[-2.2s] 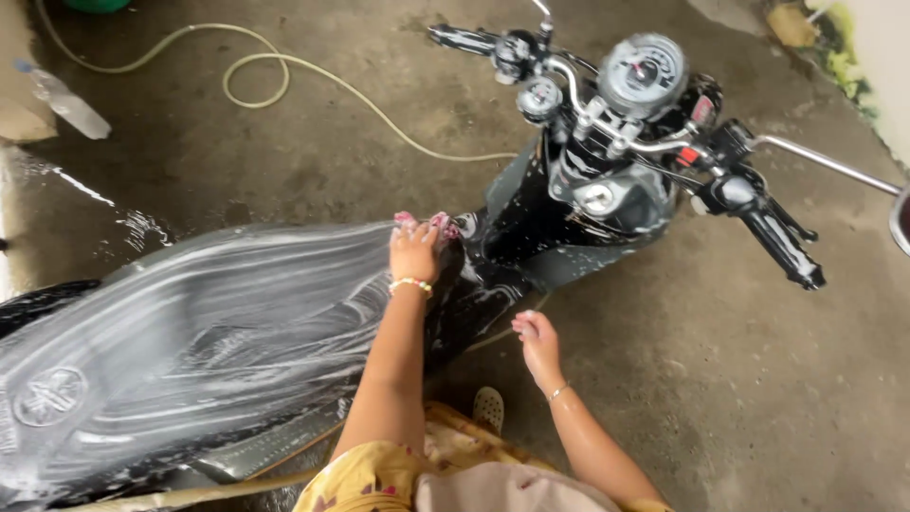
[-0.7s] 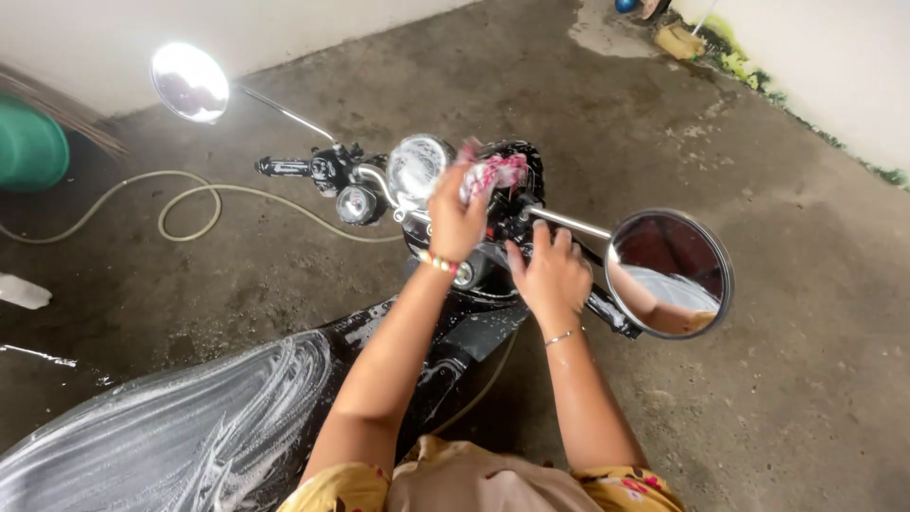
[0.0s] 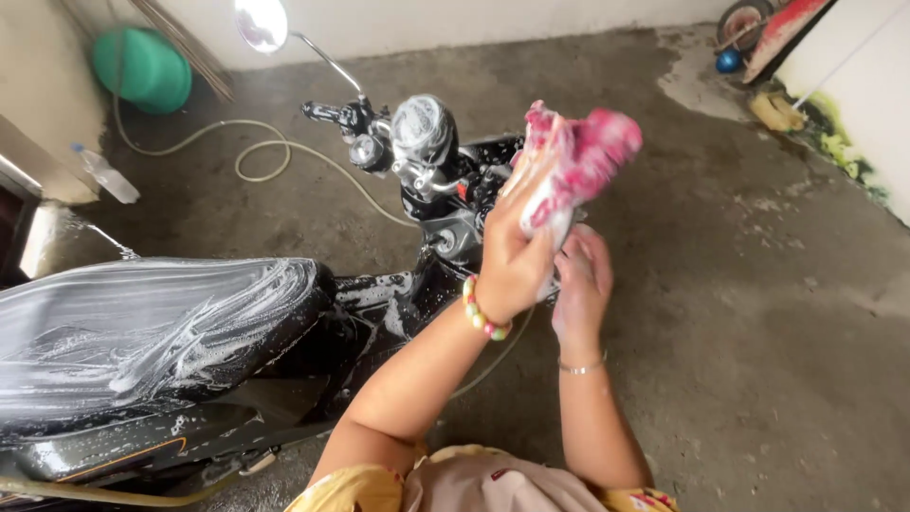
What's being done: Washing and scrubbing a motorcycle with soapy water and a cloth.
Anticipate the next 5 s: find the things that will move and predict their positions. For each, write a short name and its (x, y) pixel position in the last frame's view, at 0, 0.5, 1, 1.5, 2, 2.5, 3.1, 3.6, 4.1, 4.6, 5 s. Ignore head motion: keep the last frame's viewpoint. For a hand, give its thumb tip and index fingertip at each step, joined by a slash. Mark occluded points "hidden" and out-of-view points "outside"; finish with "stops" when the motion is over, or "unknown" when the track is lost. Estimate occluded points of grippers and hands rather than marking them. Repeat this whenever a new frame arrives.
pink patterned cloth: (572, 162) (651, 306) (514, 120) (515, 152) (522, 296) (301, 219) (275, 21) outside (371, 120) (328, 139) (348, 144)
left hand: (559, 216)/(562, 155) (577, 374)/(597, 347) (469, 294)/(495, 227) (467, 283)/(494, 230) (517, 289)/(535, 244) (300, 208)/(307, 203) (305, 55)/(296, 16) outside/(276, 8) (382, 126)/(375, 118) (335, 143)/(339, 141) (397, 122)/(391, 114)
right hand: (559, 243)/(559, 236) (668, 312)/(636, 263) (526, 123)/(503, 131) (524, 148)/(490, 179) (457, 285)/(478, 254) (350, 192)/(351, 182) (403, 115)/(429, 102) (397, 116)/(426, 105) (397, 126)/(419, 109) stops

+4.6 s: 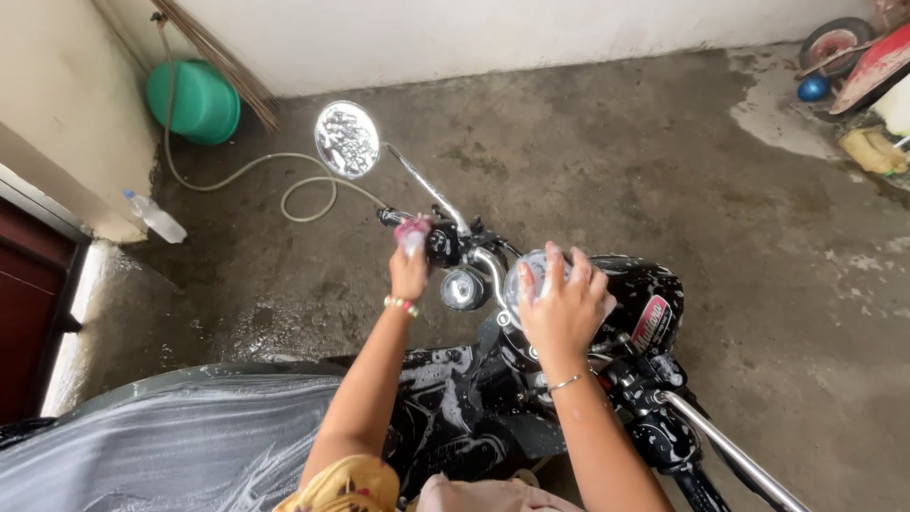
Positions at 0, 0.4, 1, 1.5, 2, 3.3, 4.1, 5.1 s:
pink patterned cloth: (412, 235) (442, 253) (426, 337) (375, 393) (507, 364) (482, 312) (478, 441) (521, 379)
left hand: (421, 240)/(424, 234) (503, 230)/(494, 217) (427, 359)/(442, 336) (386, 392)/(381, 379) (547, 398)/(531, 355) (473, 332)/(483, 322) (484, 412)/(464, 398) (513, 382)/(510, 362)
right hand: (523, 272)/(550, 250) (525, 271)/(551, 251) (535, 272)/(552, 254) (543, 297)/(549, 275) (588, 443)/(586, 431) (600, 424)/(599, 402) (703, 500)/(711, 490) (676, 500)/(682, 482)

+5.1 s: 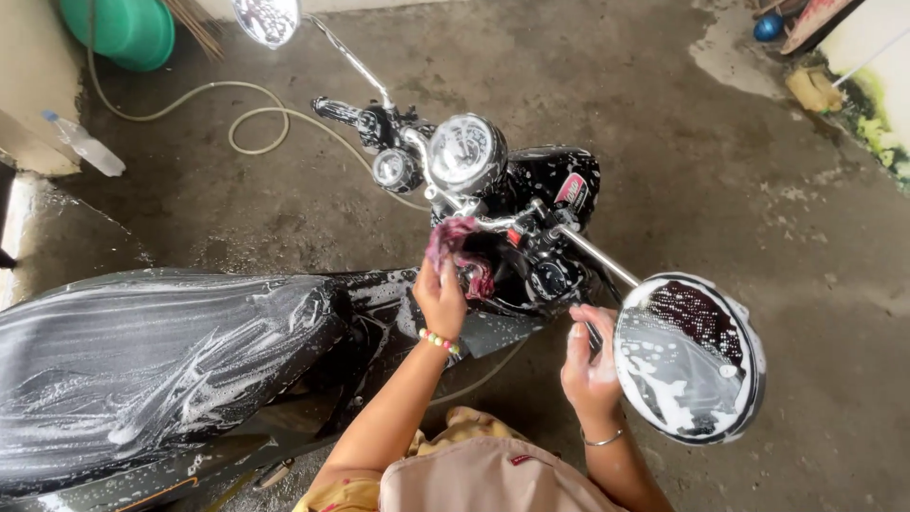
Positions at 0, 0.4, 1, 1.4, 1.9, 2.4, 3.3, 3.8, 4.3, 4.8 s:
pink patterned cloth: (458, 256) (533, 297) (509, 273) (507, 277) (551, 313) (488, 305) (457, 274) (368, 200) (343, 192) (454, 316)
left hand: (450, 259)/(447, 242) (545, 332)/(549, 317) (520, 285)/(522, 286) (521, 287)/(526, 281) (547, 335)/(552, 320) (528, 318)/(529, 310) (457, 264)/(466, 261) (368, 196)/(366, 186) (358, 206)/(358, 197) (419, 294)/(433, 285)
right hand: (579, 326)/(584, 308) (595, 326)/(602, 307) (599, 320)/(607, 302) (596, 306)/(604, 288) (680, 361)/(689, 322) (652, 334)/(659, 314) (651, 328)/(650, 309) (604, 328)/(606, 322) (447, 277)/(451, 265) (488, 333)/(487, 307)

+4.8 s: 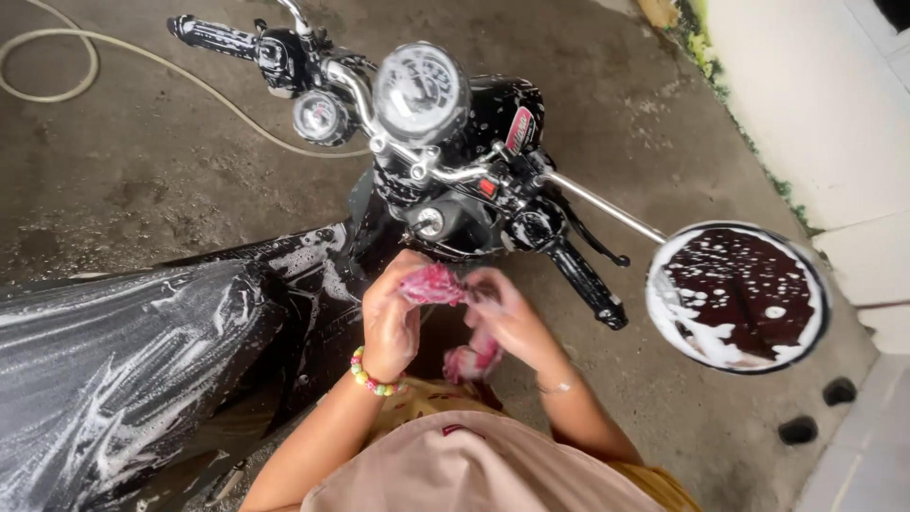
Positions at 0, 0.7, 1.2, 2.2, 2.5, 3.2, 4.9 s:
pink patterned cloth: (449, 302) (567, 272) (560, 292) (560, 301) (554, 259) (507, 219) (221, 127)
left hand: (420, 291)/(436, 279) (609, 303)/(593, 271) (571, 322)/(569, 306) (429, 388)/(410, 368) (377, 402)/(358, 385) (218, 421)/(219, 408) (188, 378)/(129, 362)
right hand: (476, 307)/(469, 280) (642, 216)/(635, 191) (559, 282)/(561, 268) (563, 292)/(571, 273) (547, 253)/(578, 225) (528, 197)/(547, 178) (206, 110)/(190, 98)

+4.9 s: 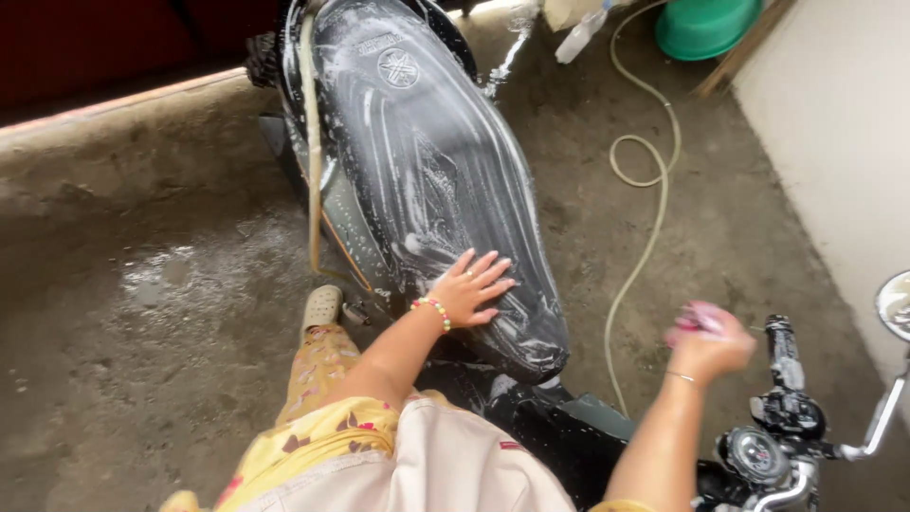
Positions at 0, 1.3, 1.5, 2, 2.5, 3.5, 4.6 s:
pink patterned cloth: (694, 327) (456, 218) (472, 202) (477, 197) (499, 219) (423, 177) (449, 185)
left hand: (493, 309)/(509, 273) (413, 138)/(424, 142) (445, 151)/(453, 161) (437, 149)/(454, 149) (484, 216)/(500, 217) (426, 184)/(438, 86) (378, 93)/(352, 64)
right hand: (708, 318)/(715, 308) (504, 257)/(526, 236) (458, 221)/(483, 186) (528, 213)/(526, 201) (483, 226)/(547, 193) (464, 199)/(458, 184) (424, 180)/(453, 158)

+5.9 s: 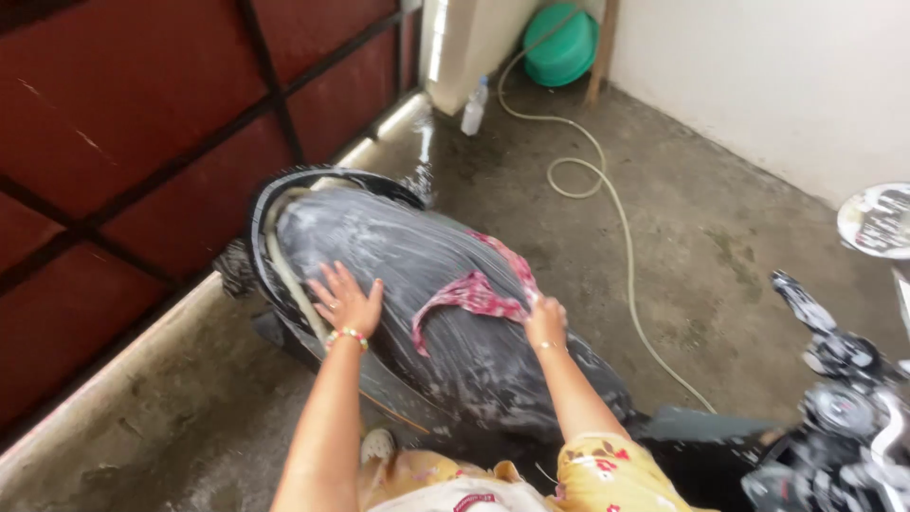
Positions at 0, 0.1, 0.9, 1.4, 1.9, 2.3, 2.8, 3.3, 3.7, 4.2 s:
pink patterned cloth: (486, 292) (519, 316) (436, 288) (275, 203) (324, 177) (256, 265) (387, 363) (572, 405) (453, 328) (424, 223)
left hand: (380, 276)/(336, 257) (386, 282)/(338, 261) (362, 350)/(359, 306) (299, 349)/(304, 300) (139, 353)/(130, 339) (228, 327)/(221, 312) (324, 392)/(325, 379) (374, 397)/(377, 383) (382, 360)/(385, 345) (396, 249)/(380, 223)
right hand: (532, 305)/(533, 289) (567, 341)/(571, 328) (421, 322)/(420, 292) (257, 209)/(263, 183) (322, 160)/(326, 152) (261, 303)/(259, 291) (433, 396)/(421, 382) (571, 406)/(580, 385) (430, 353)/(453, 316) (402, 227)/(422, 209)

